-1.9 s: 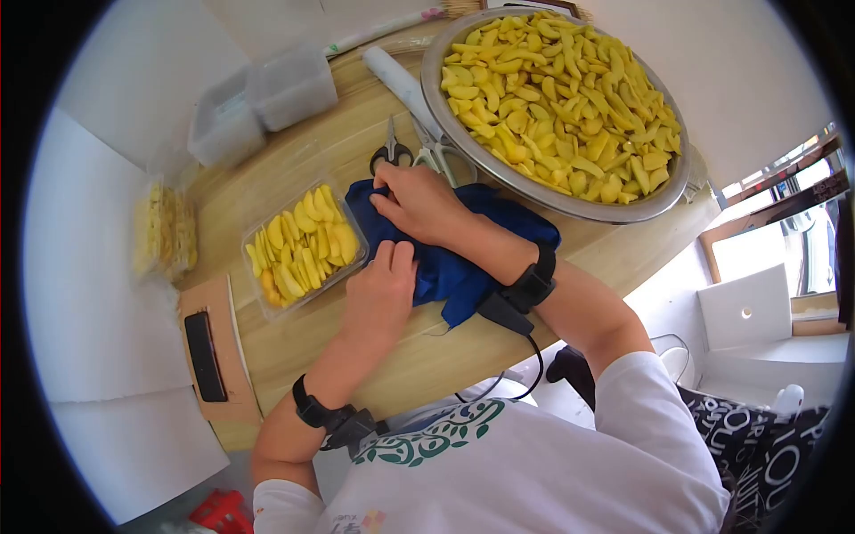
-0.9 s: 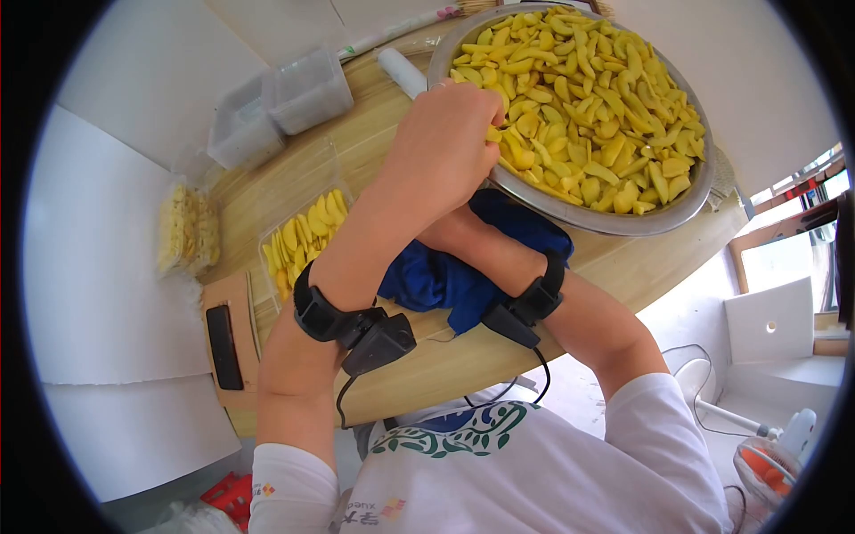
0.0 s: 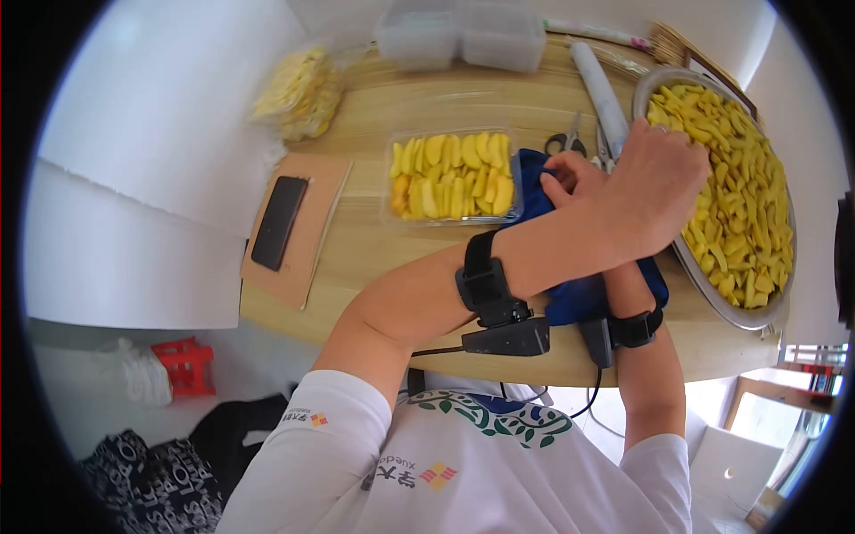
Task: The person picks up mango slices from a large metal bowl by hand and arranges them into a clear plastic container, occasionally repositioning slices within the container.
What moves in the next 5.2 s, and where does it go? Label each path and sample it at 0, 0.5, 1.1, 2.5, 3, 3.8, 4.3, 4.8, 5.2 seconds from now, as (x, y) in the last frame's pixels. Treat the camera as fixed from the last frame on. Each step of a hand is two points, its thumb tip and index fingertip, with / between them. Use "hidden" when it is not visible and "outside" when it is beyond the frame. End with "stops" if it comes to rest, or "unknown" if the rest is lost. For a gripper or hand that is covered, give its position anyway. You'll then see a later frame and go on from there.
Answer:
greenish-yellow mango slice: hidden (436, 167) (388, 191) (410, 187) stops
left hand: (681, 190)/(682, 180) (456, 174)/(457, 160) (383, 200)/(385, 188) (410, 222)/(419, 211) (412, 202)/(413, 176) (431, 211)/(427, 181) (427, 213)/(425, 183) (431, 206)/(424, 179) (435, 179)/(435, 171)

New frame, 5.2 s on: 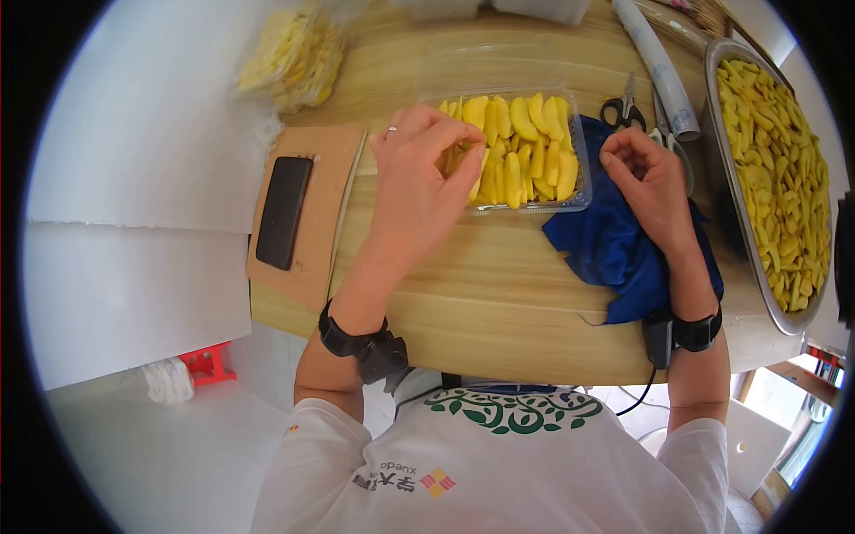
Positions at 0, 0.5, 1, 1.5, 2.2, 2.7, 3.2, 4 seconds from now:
greenish-yellow mango slice: (457, 177) (457, 177) (457, 177) (442, 181) (436, 178) (424, 176) (426, 177) (421, 187)
left hand: (481, 156)/(481, 145) (475, 161)/(467, 157) (434, 167)/(422, 153) (448, 200)/(430, 169) (438, 198)/(426, 164) (438, 192)/(433, 160) (431, 189)/(413, 159) (416, 174)/(417, 165)

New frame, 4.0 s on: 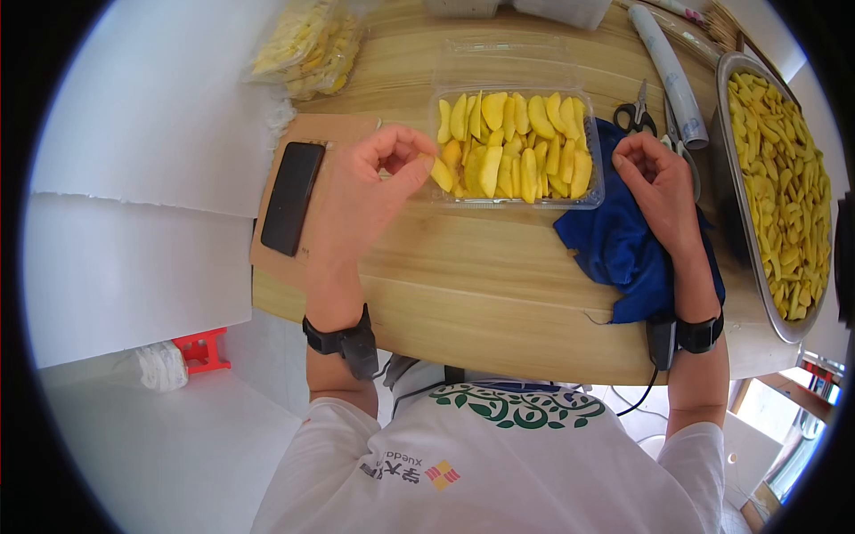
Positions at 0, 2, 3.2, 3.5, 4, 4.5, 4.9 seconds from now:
greenish-yellow mango slice: (441, 175) (452, 159) (462, 188) (460, 185) (457, 181) (463, 187) (464, 153)
left hand: (434, 163)/(435, 154) (456, 174)/(451, 144) (451, 172)/(448, 156) (464, 170)/(462, 156) (440, 177)/(452, 155) (447, 186)/(442, 170) (461, 173)/(450, 160)

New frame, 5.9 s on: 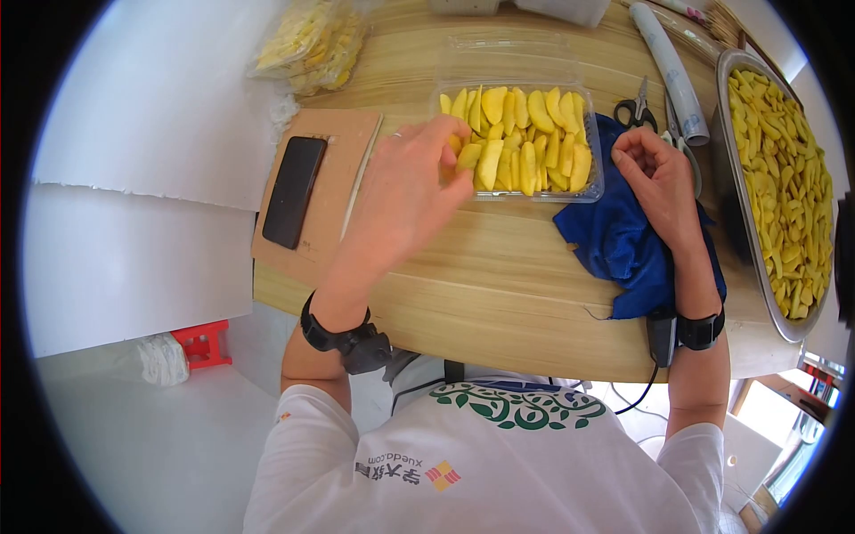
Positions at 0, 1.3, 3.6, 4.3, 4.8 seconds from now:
left hand: (466, 173)/(468, 138) (497, 178)/(490, 142) (452, 166)/(456, 139) (459, 168)/(464, 142) (491, 160)/(483, 141)

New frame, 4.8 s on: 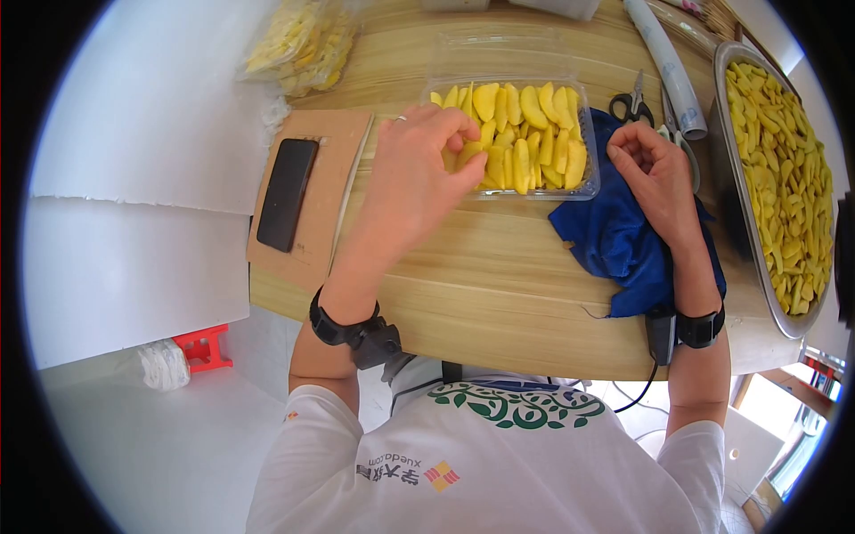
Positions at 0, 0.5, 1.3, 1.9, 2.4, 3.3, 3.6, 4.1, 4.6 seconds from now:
left hand: (484, 159)/(475, 139) (471, 146)/(462, 137) (462, 142)/(455, 129) (445, 149)/(449, 133) (621, 270)/(638, 243) (630, 244)/(625, 235) (630, 241)/(632, 229) (635, 244)/(641, 233) (636, 243)/(636, 238)

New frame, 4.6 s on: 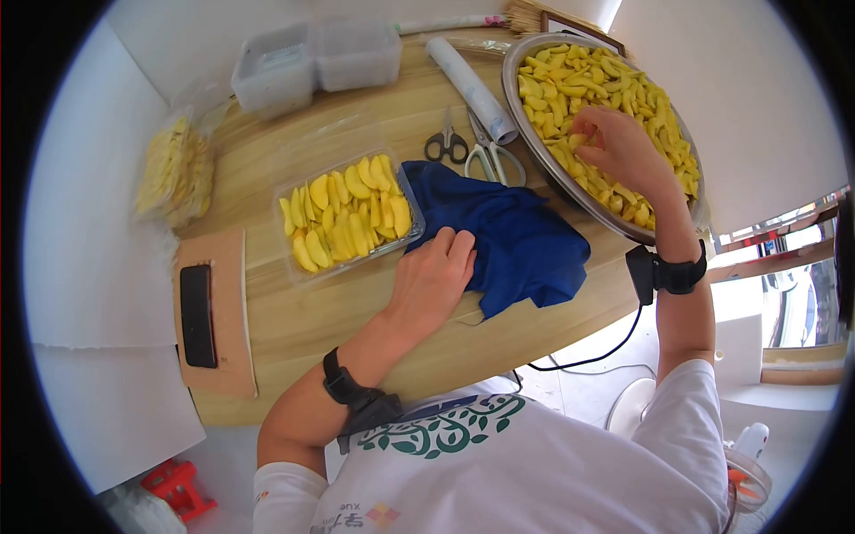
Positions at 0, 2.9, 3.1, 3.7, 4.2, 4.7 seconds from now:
broad yellow mango slice: hidden hidden hidden (635, 172) (622, 146) (381, 204)
left hand: (478, 253)/(474, 249) (475, 254)/(472, 250) (475, 253)/(472, 250) (476, 253)/(472, 250) (477, 253)/(473, 249) (490, 299)/(487, 292)
right hand: (588, 146)/(586, 133) (646, 177)/(651, 174) (642, 168)/(649, 170) (638, 182)/(646, 178) (620, 164)/(617, 144) (392, 205)/(387, 192)

